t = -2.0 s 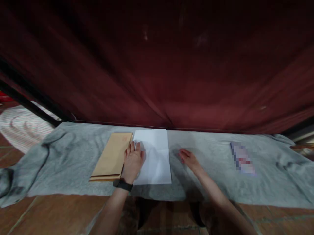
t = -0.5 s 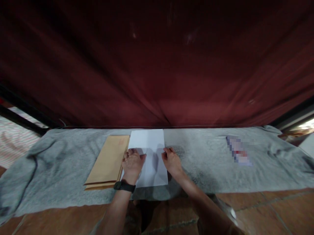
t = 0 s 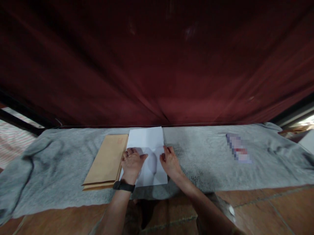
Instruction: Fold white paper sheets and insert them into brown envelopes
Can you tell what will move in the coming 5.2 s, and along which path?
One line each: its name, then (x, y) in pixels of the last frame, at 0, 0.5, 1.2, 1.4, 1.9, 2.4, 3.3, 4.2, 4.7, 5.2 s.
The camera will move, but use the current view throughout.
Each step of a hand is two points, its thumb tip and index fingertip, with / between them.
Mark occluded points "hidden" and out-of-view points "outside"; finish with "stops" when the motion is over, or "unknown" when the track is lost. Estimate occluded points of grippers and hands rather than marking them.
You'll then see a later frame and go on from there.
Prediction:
white paper sheet: (146, 154) (146, 154) (145, 153) (147, 153) (177, 153) (191, 151) (193, 159) (193, 160) (190, 156) (189, 146)
left hand: (145, 155)/(135, 152) (145, 155)/(136, 151) (144, 155)/(136, 152) (141, 151)/(135, 148) (150, 140)/(150, 140) (166, 141)/(162, 133) (168, 158)/(175, 160) (178, 171)/(186, 165) (169, 170)/(181, 160) (172, 155)/(172, 153)
right hand: (163, 155)/(162, 148) (160, 157)/(158, 148) (156, 161)/(157, 146) (157, 155)/(157, 146) (195, 147)/(192, 142) (209, 136)/(204, 139) (206, 155)/(202, 151) (210, 161)/(202, 157) (211, 164)/(204, 160) (205, 153)/(208, 155)

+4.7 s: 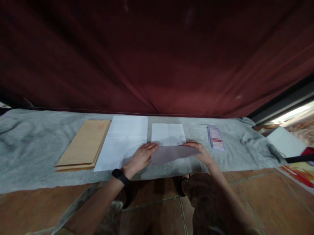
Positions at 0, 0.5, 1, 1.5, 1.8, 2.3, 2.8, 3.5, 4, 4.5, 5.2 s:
white paper sheet: (170, 144) (171, 135) (167, 134) stops
left hand: (148, 156)/(161, 147) (153, 143)/(154, 141) (152, 141)/(149, 130) (152, 141)/(150, 130) (152, 141)/(151, 133) (152, 141)/(154, 135) (152, 142)/(154, 136) (151, 143)/(154, 137) (151, 143)/(154, 137) (149, 144)/(153, 138) (164, 148)/(170, 140)
right hand: (188, 151)/(183, 147) (185, 142)/(187, 144) (183, 140)/(183, 136) (183, 140)/(184, 133) (183, 140)/(184, 133) (183, 140)/(183, 133) (183, 140)/(181, 134) (182, 140)/(180, 135) (182, 140)/(180, 136) (182, 140)/(180, 136) (179, 139)/(176, 133)

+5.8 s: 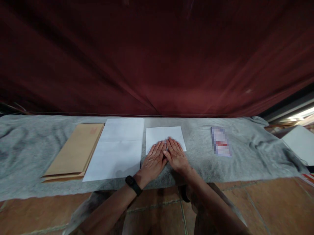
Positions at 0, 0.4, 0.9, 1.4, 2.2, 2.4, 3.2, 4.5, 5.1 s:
left hand: (165, 158)/(166, 145) (162, 158)/(160, 144) (162, 158)/(159, 144) (158, 153)/(160, 144) (161, 157)/(169, 151) (159, 155)/(166, 149) (162, 156)/(166, 148) (152, 149)/(151, 140) (152, 146)/(149, 137)
right hand: (166, 153)/(166, 141) (174, 151)/(176, 140) (181, 150)/(183, 140) (184, 145)/(184, 142) (171, 149)/(167, 142) (171, 151)/(169, 142) (170, 149)/(168, 140) (170, 150)/(168, 140) (161, 159)/(161, 147)

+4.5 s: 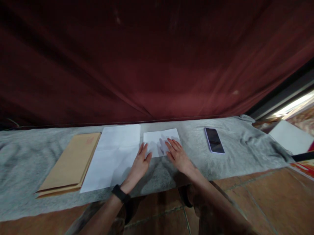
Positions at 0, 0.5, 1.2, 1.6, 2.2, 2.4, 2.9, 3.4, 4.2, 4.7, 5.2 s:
left hand: (150, 153)/(148, 144) (149, 151)/(146, 142) (152, 149)/(142, 138) unknown
right hand: (168, 153)/(165, 143) (160, 163)/(158, 151) (164, 160)/(163, 149) (165, 150)/(163, 145) (170, 149)/(164, 143) (169, 149)/(164, 143) (169, 149)/(164, 143) (169, 149)/(164, 143) (168, 152)/(167, 144) (162, 145)/(161, 138) (174, 147)/(176, 138)

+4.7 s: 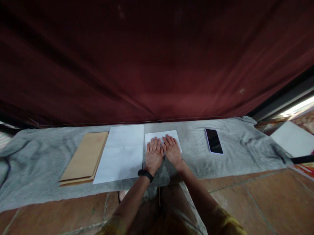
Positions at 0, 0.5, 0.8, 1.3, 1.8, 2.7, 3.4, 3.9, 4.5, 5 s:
white paper sheet: (162, 142) (162, 143) (162, 143) (161, 143) (162, 144) (162, 159) (162, 157) (164, 153) stops
left hand: (160, 149)/(159, 140) (157, 152)/(153, 143) (158, 151)/(155, 141) (159, 149)/(157, 140) (153, 150)/(151, 146) (163, 181)/(161, 175) (149, 168)/(153, 162) (151, 160)/(152, 155) (152, 157)/(150, 149) (154, 158)/(154, 151)
right hand: (163, 145)/(163, 138) (175, 146)/(177, 138) (174, 145)/(175, 136) (165, 144)/(165, 137) (178, 146)/(178, 138) (174, 169)/(166, 161) (173, 163)/(169, 160) (178, 157)/(177, 152) (178, 158)/(178, 148) (177, 158)/(174, 151)

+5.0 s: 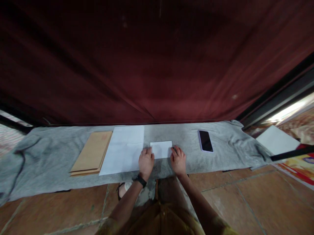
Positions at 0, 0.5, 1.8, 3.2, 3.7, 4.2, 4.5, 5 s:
left hand: (153, 154)/(153, 149) (166, 167)/(168, 156) (166, 169)/(163, 158) (161, 169)/(157, 158) (160, 169)/(156, 157) (164, 168)/(163, 157) (166, 170)/(164, 158) (167, 171)/(164, 159)
right hand: (173, 155)/(171, 149) (165, 154)/(164, 148) (169, 155)/(169, 147) (170, 149)/(168, 143) (171, 145)/(170, 145) (172, 154)/(174, 154) (172, 156)/(172, 153) (160, 158)/(156, 154)

